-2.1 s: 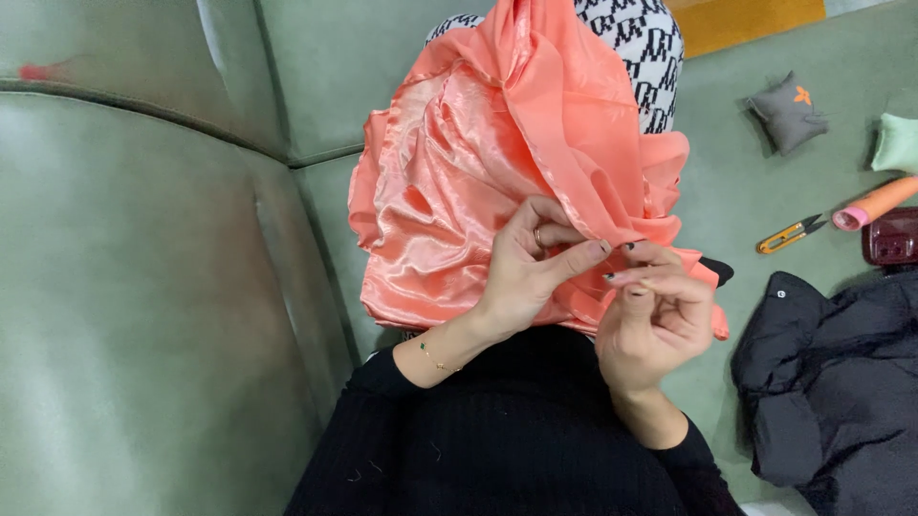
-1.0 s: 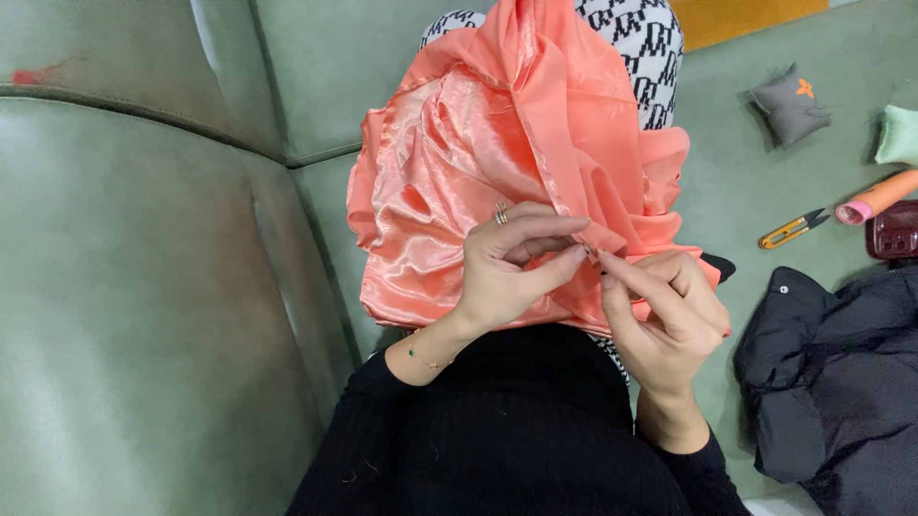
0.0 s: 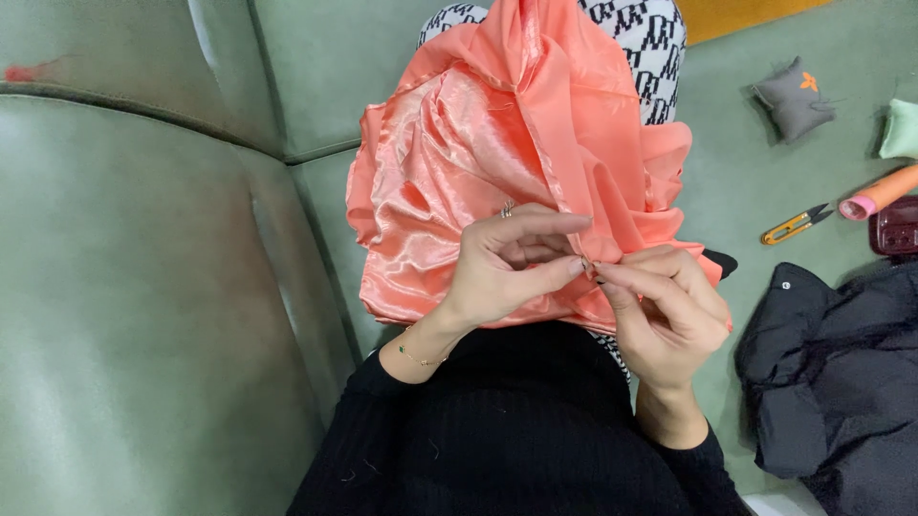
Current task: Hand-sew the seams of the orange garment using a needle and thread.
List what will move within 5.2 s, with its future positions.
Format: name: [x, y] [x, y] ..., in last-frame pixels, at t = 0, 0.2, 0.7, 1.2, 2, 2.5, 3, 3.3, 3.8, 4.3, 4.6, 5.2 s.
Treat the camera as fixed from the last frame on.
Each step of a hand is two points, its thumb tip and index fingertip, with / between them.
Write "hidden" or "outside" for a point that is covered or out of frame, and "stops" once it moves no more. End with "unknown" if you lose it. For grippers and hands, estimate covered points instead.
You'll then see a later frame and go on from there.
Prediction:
left hand: [585, 266]/[584, 219] [580, 267]/[579, 217] [581, 266]/[576, 220] [582, 273]/[579, 222] [570, 251]/[568, 211] [568, 259]/[565, 221] [568, 266]/[569, 217] [567, 267]/[567, 219] [564, 266]/[564, 217] [572, 268]/[568, 216] [570, 268]/[563, 221] [571, 275]/[568, 228]
right hand: [603, 262]/[604, 268] [591, 270]/[602, 274] [587, 269]/[600, 274] [591, 263]/[600, 274] [595, 261]/[590, 267] [585, 274]/[586, 274] [598, 270]/[585, 277] [603, 274]/[586, 278] [593, 277]/[581, 276] [591, 274]/[583, 272] [590, 278]/[582, 273] [599, 258]/[588, 279]

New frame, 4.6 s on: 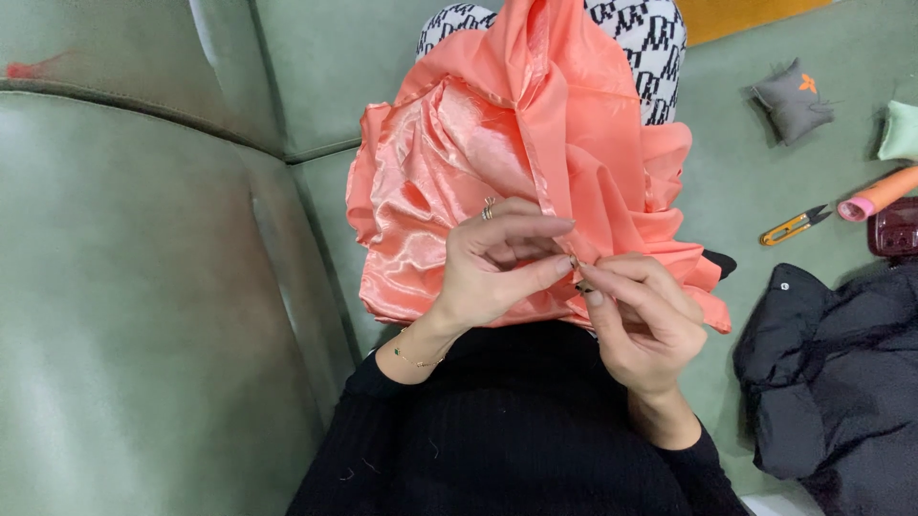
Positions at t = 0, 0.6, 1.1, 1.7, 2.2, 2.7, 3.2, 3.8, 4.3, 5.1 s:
orange satin garment: [512, 162] [512, 162] [511, 163] [510, 162] [512, 164] [513, 163] [511, 160] [526, 165] [542, 170] [545, 172]
sewing needle with thread: [578, 267] [586, 268] [596, 254] [640, 193] [684, 153] [620, 175] hidden hidden hidden hidden
left hand: [571, 266]/[564, 219] [572, 274]/[569, 227] [586, 269]/[582, 229] [585, 258]/[588, 200] [584, 267]/[579, 218] [585, 245]/[579, 240] [585, 185]/[578, 192] [431, 67]/[424, 100] [354, 50]/[356, 67] [454, 114]/[450, 129]
right hand: [591, 277]/[583, 272] [600, 257]/[589, 277] [597, 235]/[606, 249] [647, 184]/[650, 196] [696, 142]/[693, 149] [634, 162]/[637, 172] [673, 162]/[674, 121] [725, 228]/[759, 148] [813, 244]/[818, 219] [683, 129]/[721, 120]

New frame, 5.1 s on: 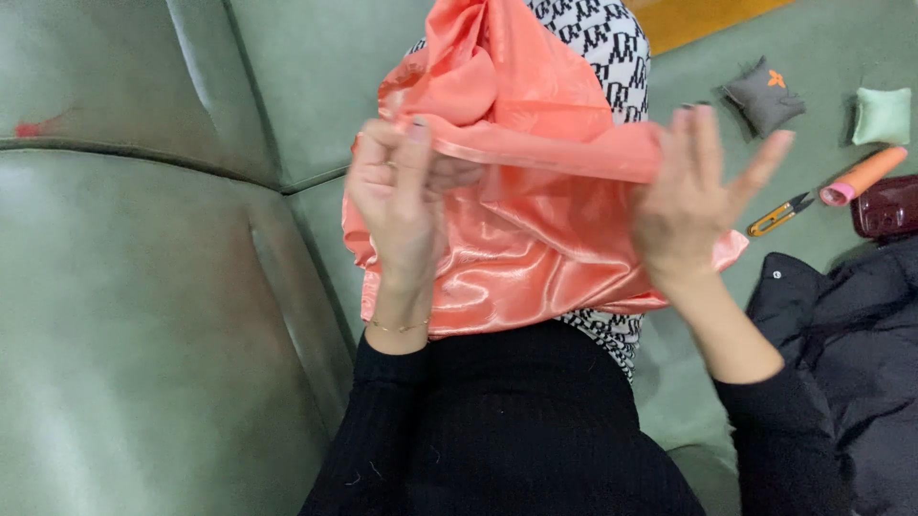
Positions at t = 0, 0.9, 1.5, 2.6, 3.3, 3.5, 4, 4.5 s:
orange satin garment: [516, 179] [514, 184] [509, 174] [502, 179] stops
sewing needle with thread: hidden hidden hidden hidden [516, 234] [520, 235] [532, 242] [512, 262]
left hand: [421, 131]/[419, 145] [257, 103]/[275, 98] [501, 243]/[499, 235] [484, 254]/[491, 240] [500, 246]/[495, 241] [507, 250]/[483, 238] [492, 247]/[492, 225] [503, 263]/[495, 228]
right hand: [646, 128]/[680, 117] [854, 267]/[853, 250] [547, 206]/[532, 208] [490, 245]/[491, 242] [518, 231]/[527, 221] [523, 230]/[542, 228] [537, 243]/[536, 235] [522, 275]/[520, 259]

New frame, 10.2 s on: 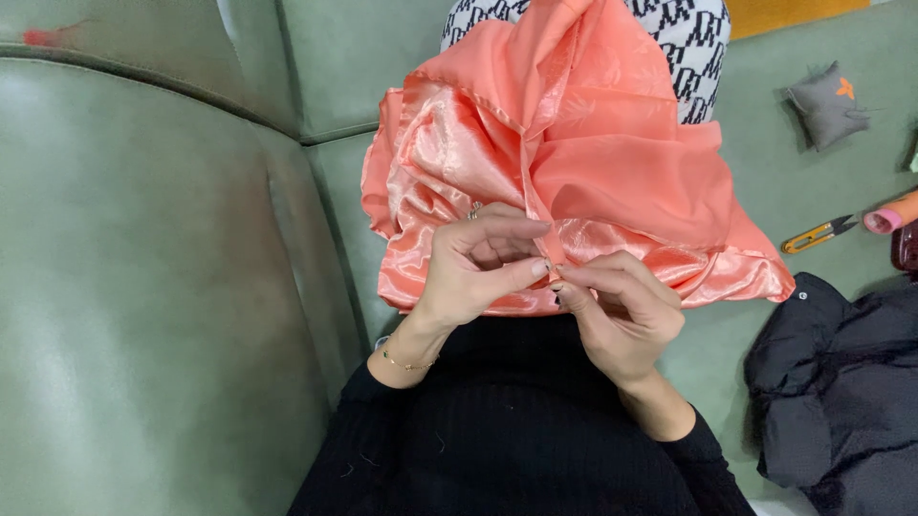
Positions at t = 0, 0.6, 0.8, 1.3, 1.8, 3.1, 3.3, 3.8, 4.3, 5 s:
orange satin garment: [549, 166] [549, 167] [550, 167] [551, 167] [548, 164] [544, 161] [544, 162] [546, 157] [546, 157] [522, 143]
sewing needle with thread: [555, 269] [557, 271] [557, 270] [567, 250] [596, 218] hidden hidden hidden hidden hidden
left hand: [548, 269]/[544, 224] [547, 271]/[543, 231] [548, 272]/[544, 225] [560, 264]/[565, 229] [563, 268]/[553, 213] [580, 274]/[603, 231] [581, 250]/[576, 165] [584, 199]/[505, 85] [552, 149]/[454, 79] [634, 259]/[648, 213]
right hand: [556, 276]/[567, 269] [551, 267]/[563, 274] [553, 266]/[561, 275] [561, 244]/[602, 240] [607, 189]/[609, 205] [734, 127]/[726, 146] [714, 191]/[708, 206] [630, 238]/[624, 235] [658, 272]/[659, 274] [674, 242]/[637, 238]

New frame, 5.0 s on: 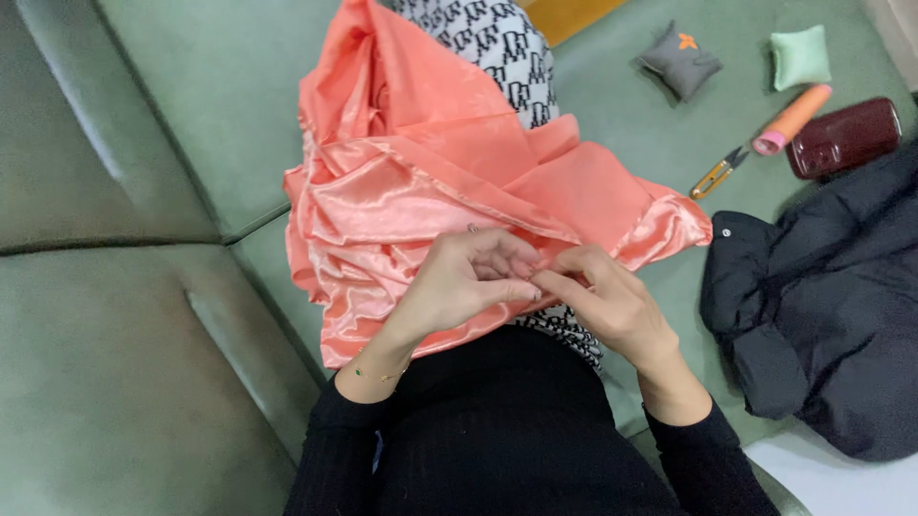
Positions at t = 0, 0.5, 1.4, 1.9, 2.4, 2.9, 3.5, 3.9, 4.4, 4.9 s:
orange satin garment: [452, 186] [446, 215] stops
orange thread spool: [793, 119] [805, 122] [515, 318] [450, 350] [438, 403] [416, 435] [415, 421] [404, 447] [385, 489] [385, 489]
left hand: [536, 299]/[537, 253] [552, 283]/[558, 249] [476, 327]/[472, 289] [446, 364]/[424, 326] [429, 399]/[419, 366] [489, 400]/[472, 382] [471, 374]/[470, 379] [444, 389]/[443, 395] [419, 393]/[422, 393] [458, 422]/[434, 401]
right hand: [570, 270]/[539, 275] [787, 119]/[846, 117] [575, 315]/[570, 295] [498, 331]/[507, 339] [534, 332]/[531, 329] [516, 329]/[517, 317] [522, 342]/[498, 305] [463, 380]/[463, 372] [478, 390]/[481, 396] [488, 406]/[472, 400]

